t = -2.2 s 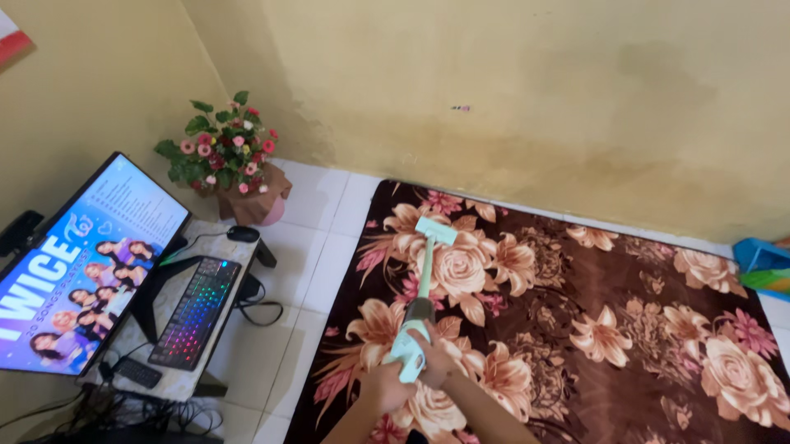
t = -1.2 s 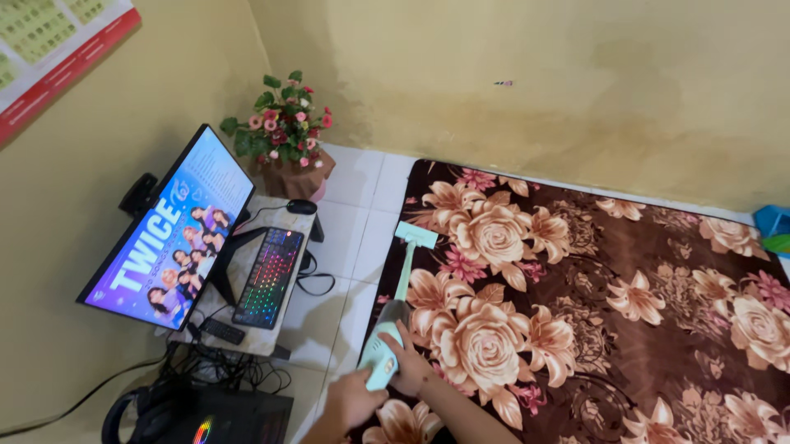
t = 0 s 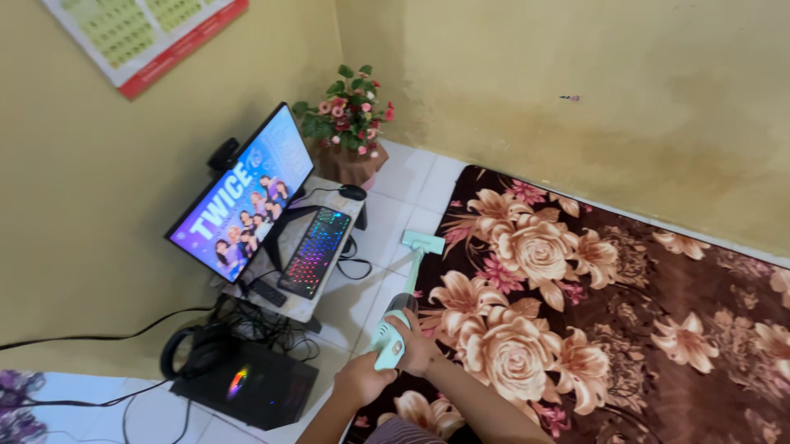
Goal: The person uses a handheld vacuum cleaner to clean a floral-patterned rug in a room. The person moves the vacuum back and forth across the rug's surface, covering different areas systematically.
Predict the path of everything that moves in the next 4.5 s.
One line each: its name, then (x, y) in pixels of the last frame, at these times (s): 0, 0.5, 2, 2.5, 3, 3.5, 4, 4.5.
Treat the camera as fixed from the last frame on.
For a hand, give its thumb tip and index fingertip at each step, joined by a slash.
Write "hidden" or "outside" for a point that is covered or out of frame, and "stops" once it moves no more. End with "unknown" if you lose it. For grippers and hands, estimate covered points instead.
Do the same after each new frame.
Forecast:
mint green handheld vacuum cleaner: (401, 307) (381, 307) (404, 194) (427, 168) (462, 156) (447, 172) (413, 224) (421, 218)
left hand: (394, 373)/(383, 363) (376, 378)/(366, 367) (395, 231)/(391, 216) (421, 210)/(414, 197) (471, 192)/(459, 177) (452, 211)/(441, 196) (421, 266)/(404, 254) (440, 265)/(416, 256)
right hand: (386, 363)/(386, 318) (370, 360)/(372, 320) (399, 234)/(405, 201) (417, 201)/(420, 175) (460, 191)/(457, 169) (442, 212)/(437, 185) (413, 265)/(405, 233) (421, 265)/(412, 234)

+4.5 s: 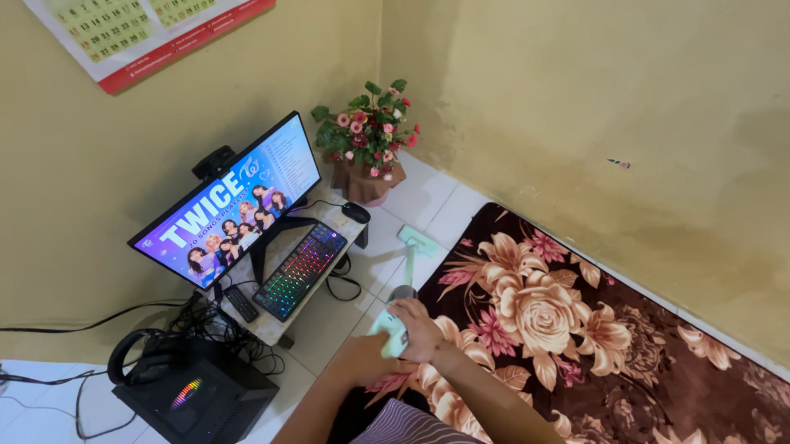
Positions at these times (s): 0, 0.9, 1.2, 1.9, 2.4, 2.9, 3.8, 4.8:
mint green handheld vacuum cleaner: (401, 296) (430, 264) (432, 270) (373, 321) (358, 345) (370, 370) outside outside
left hand: (405, 368)/(384, 344) (435, 313)/(418, 305) (440, 332)/(423, 315) (353, 395)/(346, 363) (347, 428)/(334, 402) outside/(354, 437) outside outside
right hand: (394, 346)/(389, 309) (425, 311)/(422, 273) (428, 322)/(422, 286) (358, 376)/(356, 333) (347, 400)/(352, 354) (365, 426)/(365, 378) outside outside

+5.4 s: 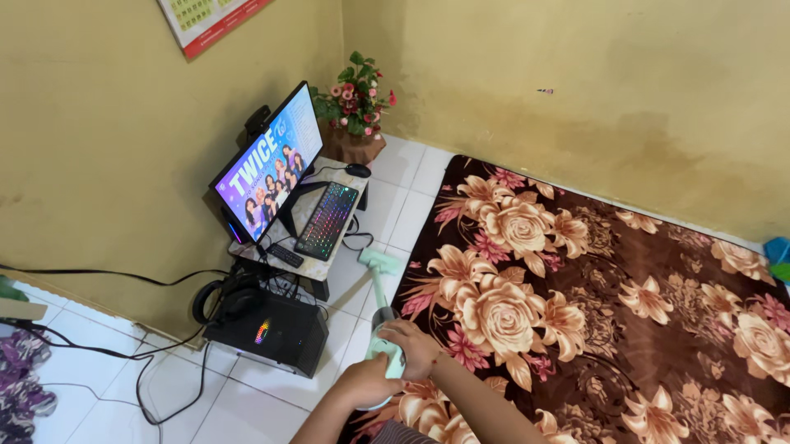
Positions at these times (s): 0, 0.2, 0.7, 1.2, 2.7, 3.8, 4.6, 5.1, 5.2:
mint green handheld vacuum cleaner: (384, 321) (389, 318) (399, 341) (403, 365) (308, 367) (361, 279) (300, 342) (314, 361) (314, 370)
left hand: (400, 384)/(381, 360) (404, 386)/(385, 361) (428, 407)/(401, 381) (432, 438)/(404, 405) (303, 433)/(290, 412) (365, 331)/(355, 308) (281, 404)/(282, 379) (293, 411)/(300, 403) (295, 421)/(301, 415)
right hand: (389, 369)/(379, 333) (402, 372)/(384, 332) (416, 390)/(396, 350) (413, 412)/(399, 370) (302, 417)/(303, 367) (363, 328)/(357, 293) (290, 385)/(308, 341) (305, 387)/(319, 348) (308, 397)/(318, 356)

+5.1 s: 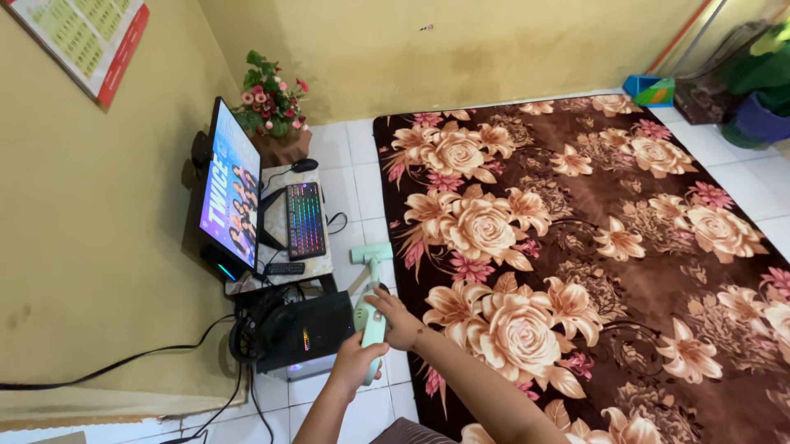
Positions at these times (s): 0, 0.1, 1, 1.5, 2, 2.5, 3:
mint green handheld vacuum cleaner: (373, 306) (379, 311) (480, 354) (493, 370) (431, 421) (432, 386) (472, 331)
left hand: (386, 345)/(385, 340) (393, 351)/(392, 347) (513, 423)/(505, 409) (516, 436)/(509, 420) outside outside/(420, 441) (481, 415)/(473, 378)
right hand: (375, 334)/(367, 298) (383, 339)/(372, 303) (490, 400)/(476, 366) (495, 410)/(493, 375) outside/(418, 426) (419, 433)/(421, 403) (465, 371)/(467, 342)

